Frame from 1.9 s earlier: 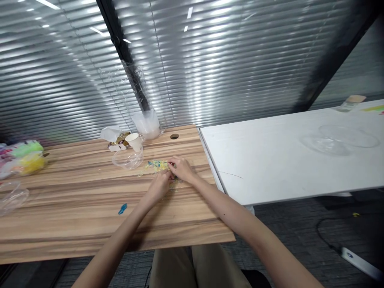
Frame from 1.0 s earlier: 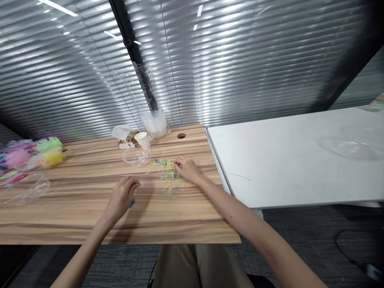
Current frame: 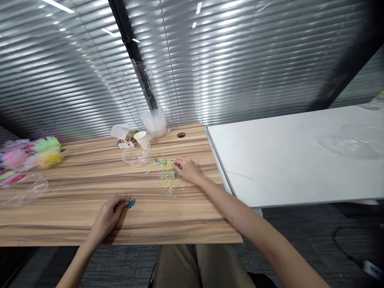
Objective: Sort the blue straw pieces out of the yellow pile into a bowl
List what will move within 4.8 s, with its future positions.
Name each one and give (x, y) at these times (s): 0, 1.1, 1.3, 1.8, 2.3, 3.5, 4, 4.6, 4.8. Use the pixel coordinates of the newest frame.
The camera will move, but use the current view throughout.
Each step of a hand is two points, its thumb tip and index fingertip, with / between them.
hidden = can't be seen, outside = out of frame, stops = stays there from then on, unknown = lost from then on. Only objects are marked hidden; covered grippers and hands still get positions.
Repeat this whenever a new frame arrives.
left hand: (129, 201)/(129, 201) (129, 202)/(130, 200) (129, 201)/(130, 199) (140, 197)/(144, 192) (179, 175)/(182, 177) (170, 175)/(172, 176) (169, 176)/(172, 176) (168, 175)/(172, 176) (168, 173)/(171, 172)
right hand: (175, 165)/(174, 168) (175, 166)/(173, 168) (175, 166)/(173, 168) (175, 163)/(173, 164) (177, 161)/(174, 161) (175, 176)/(174, 177) (176, 175)/(175, 177) (176, 168)/(174, 170) (175, 169)/(174, 171)

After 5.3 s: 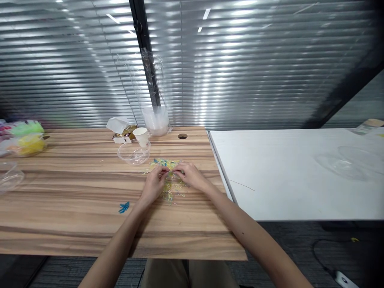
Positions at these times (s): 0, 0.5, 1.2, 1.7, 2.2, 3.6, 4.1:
left hand: (167, 173)/(170, 172) (171, 175)/(171, 173) (173, 177)/(171, 174) (173, 177)/(172, 175) (173, 177)/(172, 176) stops

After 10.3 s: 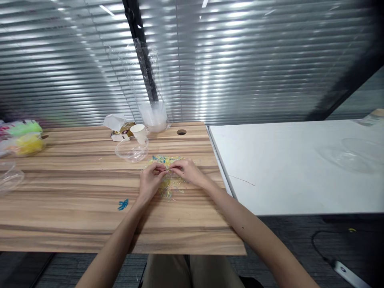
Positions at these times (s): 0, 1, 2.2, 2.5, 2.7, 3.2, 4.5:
small blue piece: (167, 169) (167, 165) (119, 199) (122, 199) (123, 201) hidden hidden
left hand: (169, 171)/(166, 169) (166, 169)/(168, 167) (116, 199)/(117, 197) (118, 201)/(121, 196) (116, 198)/(120, 193) (134, 200)/(139, 185) (135, 189)/(140, 180)
right hand: (172, 170)/(167, 171) (170, 168)/(166, 167) (172, 166)/(165, 166) (173, 167)/(165, 166) (173, 165)/(166, 165) (178, 159)/(172, 157) (175, 164)/(168, 165)

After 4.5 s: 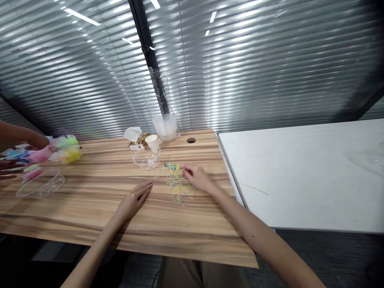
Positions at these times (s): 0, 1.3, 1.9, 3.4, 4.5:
left hand: (149, 193)/(153, 185) (161, 167)/(168, 163) (163, 164)/(165, 165) (164, 166)/(165, 168) (158, 180)/(156, 183)
right hand: (185, 170)/(178, 171) (191, 164)/(186, 162) (191, 163)/(186, 161) (189, 165)/(185, 165) (189, 166)/(185, 164)

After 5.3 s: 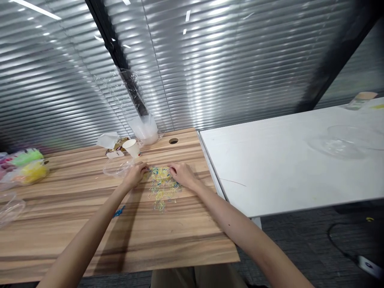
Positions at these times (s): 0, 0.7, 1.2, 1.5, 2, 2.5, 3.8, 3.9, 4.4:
bunch of small blue pieces: hidden hidden (143, 168) hidden hidden hidden (115, 207) (114, 210) hidden
left hand: (147, 169)/(149, 171) (150, 169)/(150, 170) (145, 157)/(143, 167) (151, 169)/(147, 171) (151, 170)/(150, 172) (152, 167)/(148, 170) (101, 200)/(109, 200) (103, 201)/(113, 198) (128, 206)/(130, 194)

